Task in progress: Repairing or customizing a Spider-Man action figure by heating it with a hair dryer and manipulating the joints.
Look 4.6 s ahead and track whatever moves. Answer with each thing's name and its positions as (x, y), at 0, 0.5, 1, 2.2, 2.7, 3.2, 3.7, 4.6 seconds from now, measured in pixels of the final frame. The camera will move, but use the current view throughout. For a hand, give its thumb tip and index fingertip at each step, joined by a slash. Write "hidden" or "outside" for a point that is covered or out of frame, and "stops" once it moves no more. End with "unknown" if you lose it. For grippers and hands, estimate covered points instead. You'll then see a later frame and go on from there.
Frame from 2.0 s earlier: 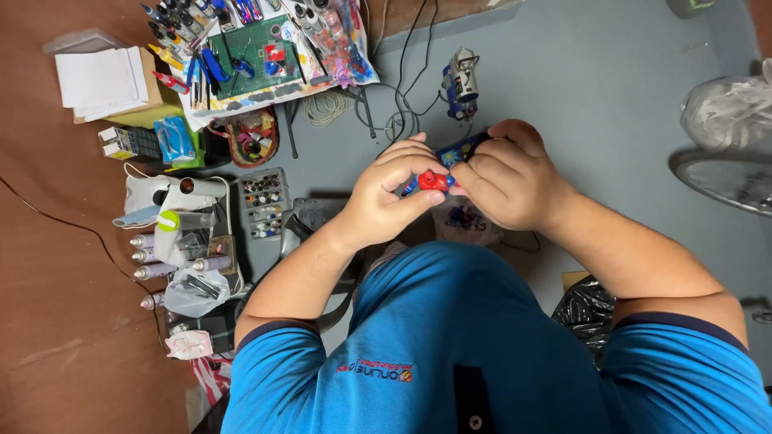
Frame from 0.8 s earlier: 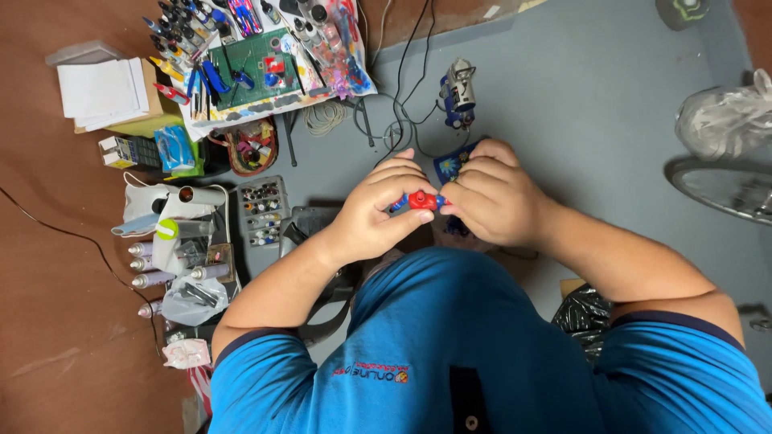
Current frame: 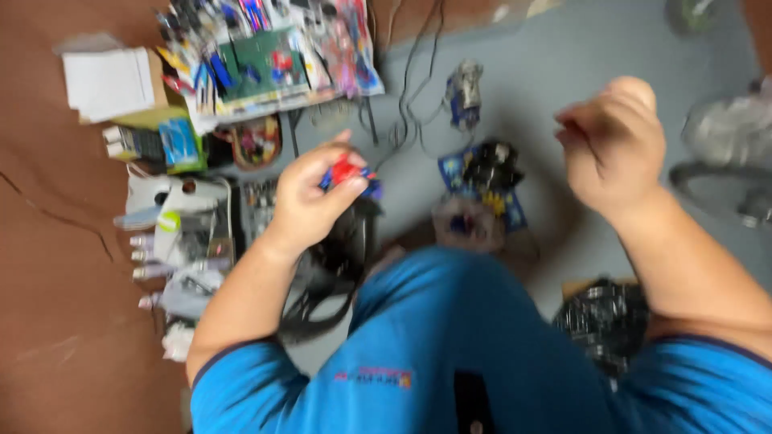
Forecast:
red and blue Spider-Man action figure: (349, 176) (417, 150) (434, 150) (369, 187) (315, 241) (294, 253) (289, 224) (378, 134)
small red and blue figure part: (564, 124) (453, 178) (465, 161) (457, 143) hidden hidden hidden hidden
left hand: (361, 177)/(358, 166) (427, 153)/(427, 131) (419, 129)/(440, 123) (371, 196)/(364, 171) (316, 245)/(309, 234) (296, 257)/(289, 249) (293, 229)/(284, 219) (388, 146)/(385, 118)
right hand: (567, 123)/(564, 123) (446, 178)/(440, 172) (463, 162)/(454, 163) (466, 133)/(455, 129) (360, 99)/(359, 100) (336, 69)/(336, 67) (348, 67)/(350, 77) (388, 131)/(390, 125)

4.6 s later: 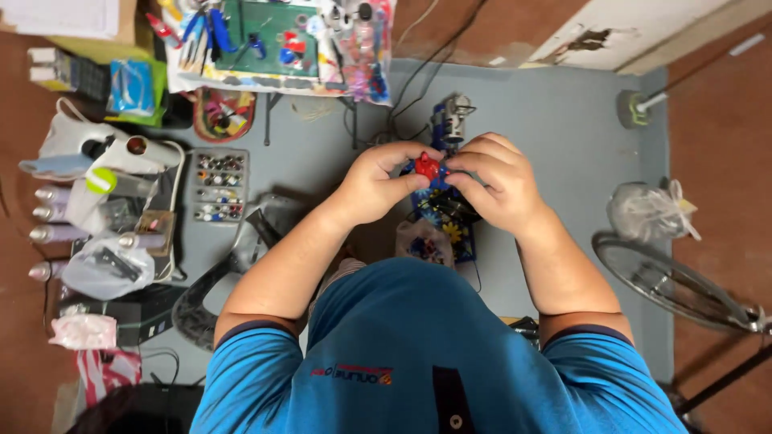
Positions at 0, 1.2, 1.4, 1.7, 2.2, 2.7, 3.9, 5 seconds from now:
red and blue Spider-Man action figure: (429, 169) (492, 231) (487, 225) (483, 220) (488, 206) (485, 202) (487, 214) (477, 221)
left hand: (434, 182)/(437, 154) (496, 246)/(502, 228) (490, 243)/(494, 221) (488, 237)/(491, 212) (490, 215)/(491, 191) (481, 212)/(487, 186) (482, 219)/(491, 189) (471, 229)/(480, 210)
right hand: (446, 170)/(448, 165) (500, 228)/(497, 231) (495, 219)/(492, 223) (504, 211)/(498, 216) (516, 208)/(508, 213) (510, 204)/(505, 206) (508, 205)/(503, 211) (496, 222)/(491, 225)

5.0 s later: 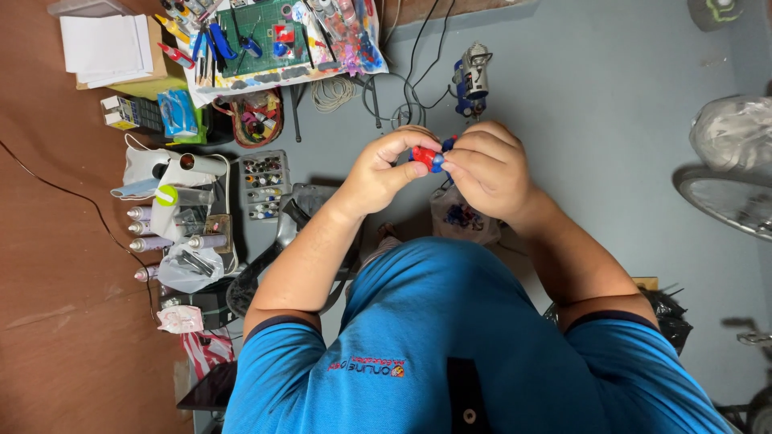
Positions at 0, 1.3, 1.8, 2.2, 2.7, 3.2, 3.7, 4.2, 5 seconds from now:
red and blue Spider-Man action figure: (431, 158) (422, 155) (417, 163) (438, 147) (414, 164) (391, 169) (369, 178) (371, 174) (284, 286)
black hair dryer: (297, 217) (297, 217) (297, 217) (297, 217) (297, 217) (297, 217) (297, 217) (297, 217) (325, 232)
left hand: (428, 168)/(437, 146) (412, 164)/(420, 133) (402, 177)/(415, 149) (389, 152)/(401, 128) (404, 171)/(407, 132) (380, 169)/(373, 147) (370, 176)/(358, 160) (383, 185)/(379, 169) (290, 285)/(293, 290)
right hand: (446, 154)/(443, 158) (440, 159)/(439, 144) (440, 162)/(439, 148) (451, 152)/(433, 159) (426, 176)/(409, 190) (398, 188)/(383, 185) (377, 174)/(378, 160) (371, 173)/(379, 159) (356, 222)/(352, 218)

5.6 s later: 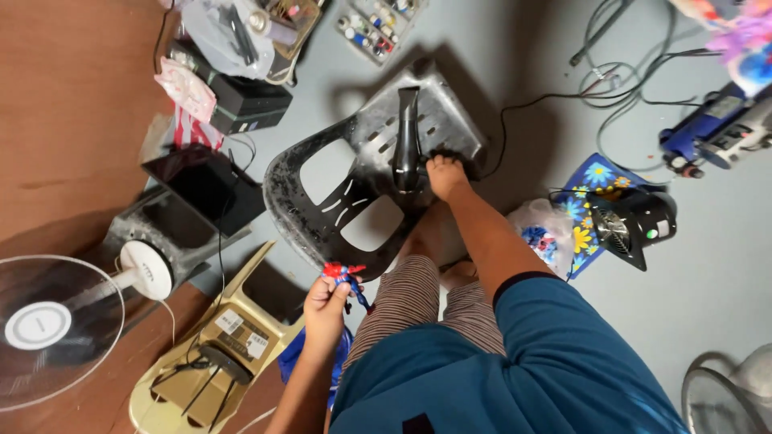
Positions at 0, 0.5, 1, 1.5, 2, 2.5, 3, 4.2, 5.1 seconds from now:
red and blue Spider-Man action figure: (345, 278) (366, 242) (606, 324) (647, 341) (615, 370) (605, 329) (631, 348) (726, 314) (725, 333)
black hair dryer: (408, 147) (499, 208) outside outside outside outside outside outside outside
left hand: (347, 283)/(346, 289) (367, 251)/(373, 251) (579, 334)/(600, 325) (623, 343)/(640, 340) (599, 377)/(606, 372) (609, 341)/(621, 326) (641, 360)/(652, 349) (711, 329)/(715, 315) (712, 349)/(715, 336)
right hand: (434, 175)/(434, 167) (503, 260)/(518, 247) outside outside outside outside outside outside outside

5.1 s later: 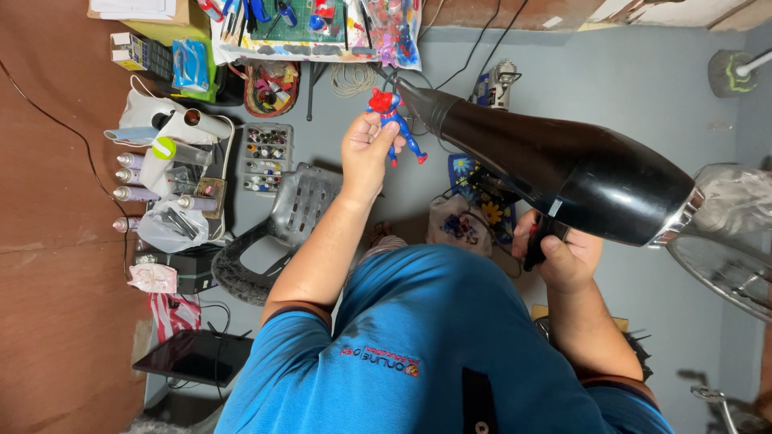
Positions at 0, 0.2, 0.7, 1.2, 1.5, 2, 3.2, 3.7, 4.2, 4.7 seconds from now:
left hand: (395, 124)/(391, 119) (391, 121)/(395, 117) (395, 121)/(401, 114) (398, 120)/(400, 117) (403, 119)/(402, 116) (405, 120)/(404, 117) (402, 121)/(401, 119) (400, 121)/(399, 118) (398, 110)/(392, 101) (382, 100)/(380, 90)
right hand: (549, 238)/(519, 224) (549, 238)/(520, 222) (550, 237)/(525, 223) (550, 234)/(529, 218) (550, 233)/(538, 205) (552, 234)/(533, 214) (549, 233)/(534, 205) (548, 234)/(533, 210) (551, 231)/(533, 212) (549, 230)/(536, 201)

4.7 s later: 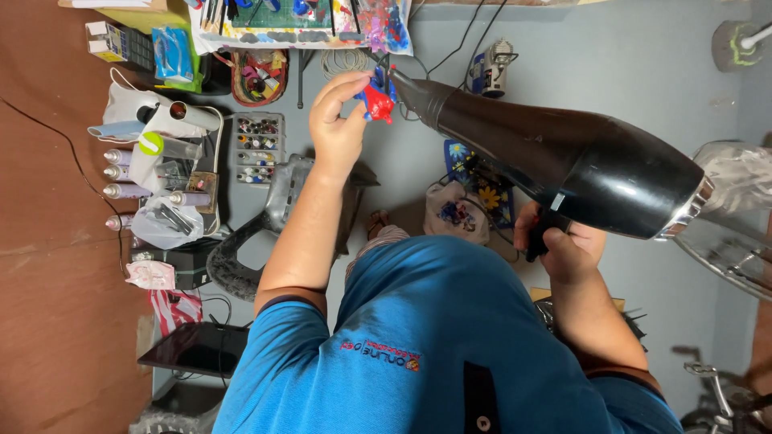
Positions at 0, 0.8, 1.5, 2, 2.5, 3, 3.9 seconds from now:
red and blue Spider-Man action figure: (378, 98) (375, 99) (370, 103) (363, 106) (366, 105) (362, 98) (373, 100)
left hand: (371, 95)/(368, 85) (360, 95)/(365, 82) (358, 101)/(359, 86) (344, 102)/(347, 89) (346, 99)/(349, 87) (369, 106)/(358, 94) (381, 110)/(375, 101)
right hand: (547, 229)/(534, 198) (548, 234)/(532, 214) (543, 244)/(533, 206) (540, 245)/(531, 206) (541, 246)/(541, 197) (541, 244)/(535, 200) (547, 242)/(532, 213)

